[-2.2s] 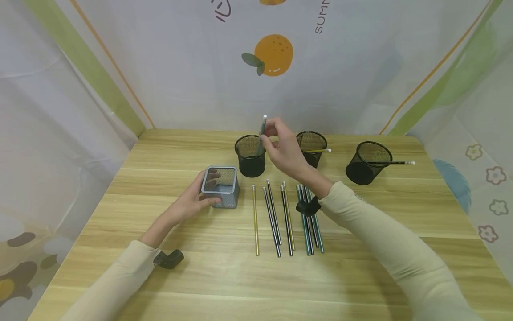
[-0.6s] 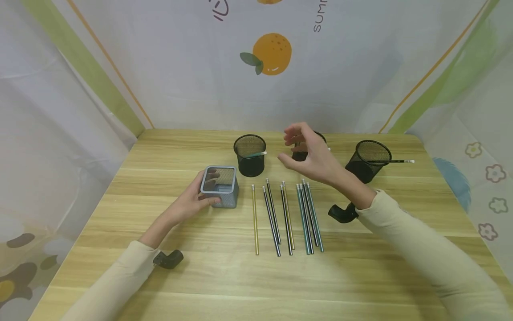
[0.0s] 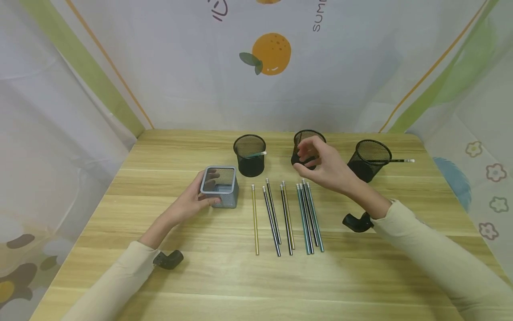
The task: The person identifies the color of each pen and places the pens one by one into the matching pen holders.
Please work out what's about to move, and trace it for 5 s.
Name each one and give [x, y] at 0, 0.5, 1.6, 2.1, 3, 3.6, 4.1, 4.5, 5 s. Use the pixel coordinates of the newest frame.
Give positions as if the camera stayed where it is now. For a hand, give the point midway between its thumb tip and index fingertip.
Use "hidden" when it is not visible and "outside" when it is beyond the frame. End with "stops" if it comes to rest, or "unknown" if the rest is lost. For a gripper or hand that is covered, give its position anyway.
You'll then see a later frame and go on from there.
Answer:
teal pencil: [315, 218] [315, 218] [315, 218] [317, 218] [323, 217] [324, 214] [323, 209] [320, 199] [316, 189]
right hand: [293, 158] [303, 167] [310, 194] [310, 195] [311, 198] [310, 192] [309, 185] [309, 176] [309, 166]

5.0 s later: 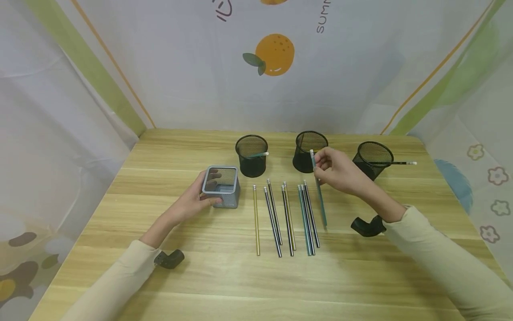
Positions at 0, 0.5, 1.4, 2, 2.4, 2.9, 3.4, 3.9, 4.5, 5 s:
teal pencil: [319, 190] [317, 181] [308, 164] [297, 158] [287, 155] [273, 151] [267, 146] [266, 132] [259, 131] [255, 139]
right hand: [311, 167] [313, 162] [309, 150] [299, 144] [290, 140] [276, 137] [271, 133] [270, 121] [261, 121] [253, 132]

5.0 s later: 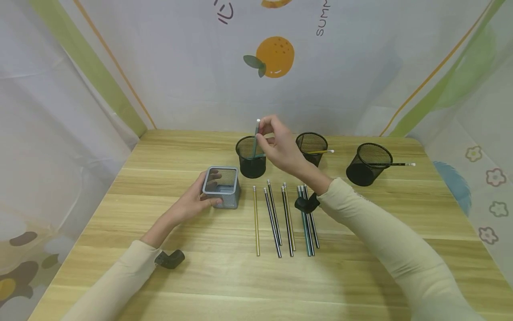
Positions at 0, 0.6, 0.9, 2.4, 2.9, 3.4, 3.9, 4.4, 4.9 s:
teal pencil: [256, 140] [259, 155] stops
right hand: [254, 133] [254, 132] [264, 134] [306, 173] [314, 180] [317, 183] [312, 189] [309, 194] [306, 196]

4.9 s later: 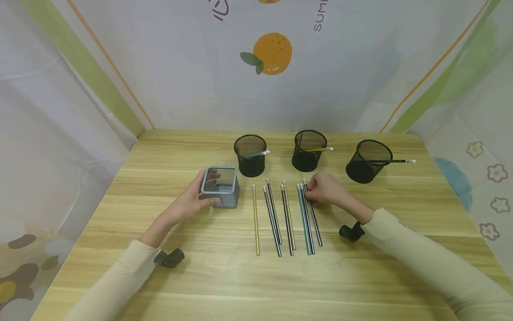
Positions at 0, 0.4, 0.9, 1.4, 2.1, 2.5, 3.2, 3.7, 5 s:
dark blue pencil: [313, 213] [316, 213] [322, 211] [324, 200] [315, 185] [309, 178] [294, 165] [285, 160] [252, 155]
right hand: [305, 195] [307, 197] [310, 194] [315, 182] [313, 168] [309, 162] [299, 150] [290, 147] [258, 145]

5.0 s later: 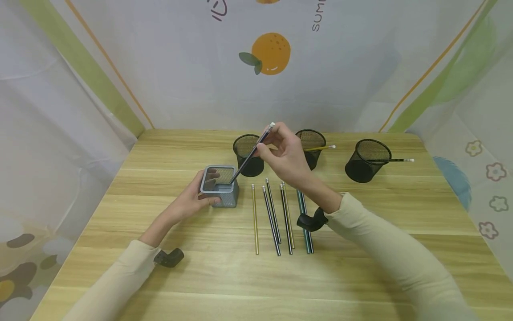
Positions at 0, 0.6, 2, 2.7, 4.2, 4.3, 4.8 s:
dark blue pencil: [251, 154] [238, 167] [226, 188] stops
right hand: [256, 144] [238, 161] [273, 159] [289, 168] [307, 189] [307, 190] [304, 194]

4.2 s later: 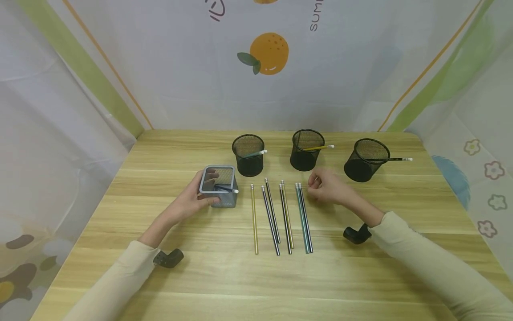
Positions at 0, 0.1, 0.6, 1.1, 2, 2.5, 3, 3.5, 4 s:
dark blue pencil: [305, 218] [305, 218] [305, 218] [305, 218] [314, 217] [317, 217] [321, 214] [325, 210] [325, 204]
right hand: [306, 189] [305, 190] [303, 193] [301, 194] [304, 196] [306, 196] [311, 194] [314, 189] [313, 181]

